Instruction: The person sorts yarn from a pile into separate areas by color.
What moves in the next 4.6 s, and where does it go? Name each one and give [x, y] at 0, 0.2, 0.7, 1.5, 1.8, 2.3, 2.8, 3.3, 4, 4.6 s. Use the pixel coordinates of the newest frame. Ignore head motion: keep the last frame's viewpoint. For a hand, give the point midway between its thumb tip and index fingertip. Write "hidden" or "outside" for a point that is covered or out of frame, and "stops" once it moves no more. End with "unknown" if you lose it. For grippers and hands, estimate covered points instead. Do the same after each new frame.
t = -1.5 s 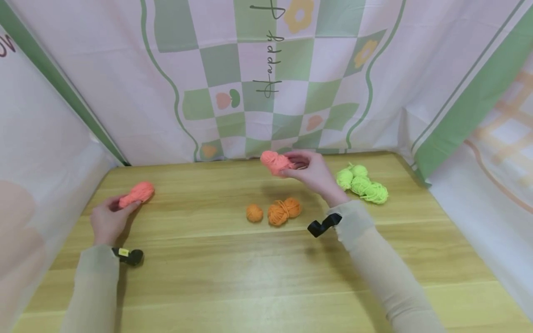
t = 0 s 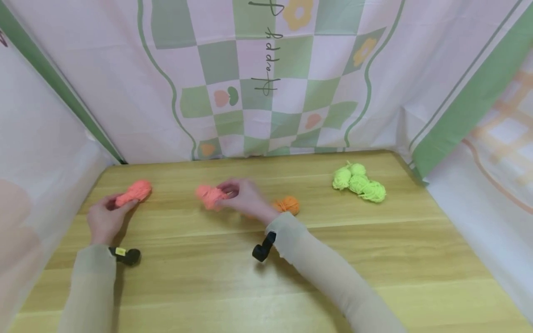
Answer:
pink yarn skein: [212, 196] [201, 202] [187, 208] [176, 208] [174, 208] [157, 202] stops
right hand: [227, 196] [217, 201] [202, 207] [195, 205] [194, 205] [174, 214] [174, 209] [175, 199] [203, 196] [244, 197]

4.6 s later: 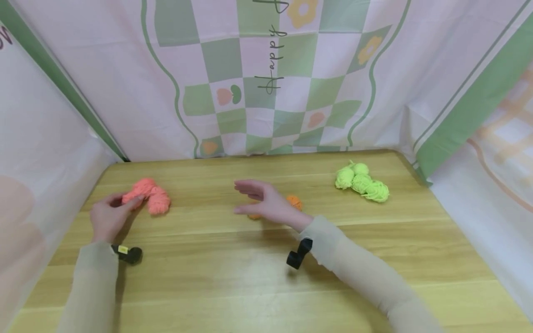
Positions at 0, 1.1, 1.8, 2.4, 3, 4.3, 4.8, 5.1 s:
left hand: [145, 196] [146, 196] [138, 184] [155, 171] [189, 170] [265, 201] [269, 204] [269, 207]
right hand: [246, 196] [299, 198] [300, 202] stops

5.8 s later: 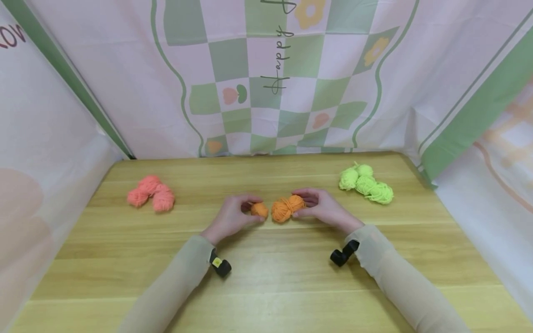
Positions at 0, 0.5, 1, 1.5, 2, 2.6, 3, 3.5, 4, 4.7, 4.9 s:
small orange yarn ball: [260, 211] [260, 211] [258, 209] [242, 188] [223, 172] [215, 175] [214, 180] stops
left hand: [275, 211] [275, 210] [273, 209] [256, 189] [237, 172] [229, 175] [228, 179] stops

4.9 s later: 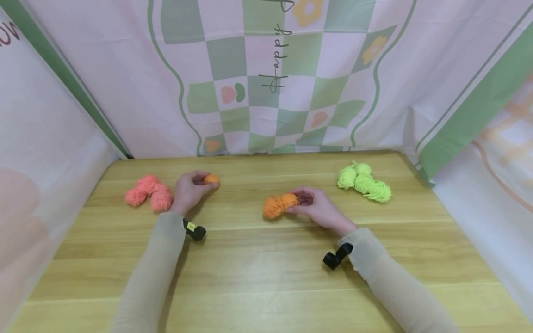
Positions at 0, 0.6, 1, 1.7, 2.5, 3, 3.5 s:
orange yarn skein: [280, 205] [271, 202] [265, 198] [252, 189] [236, 180] [230, 170] [227, 170]
right hand: [300, 202] [290, 199] [285, 195] [272, 188] [257, 182] [251, 173] [247, 172]

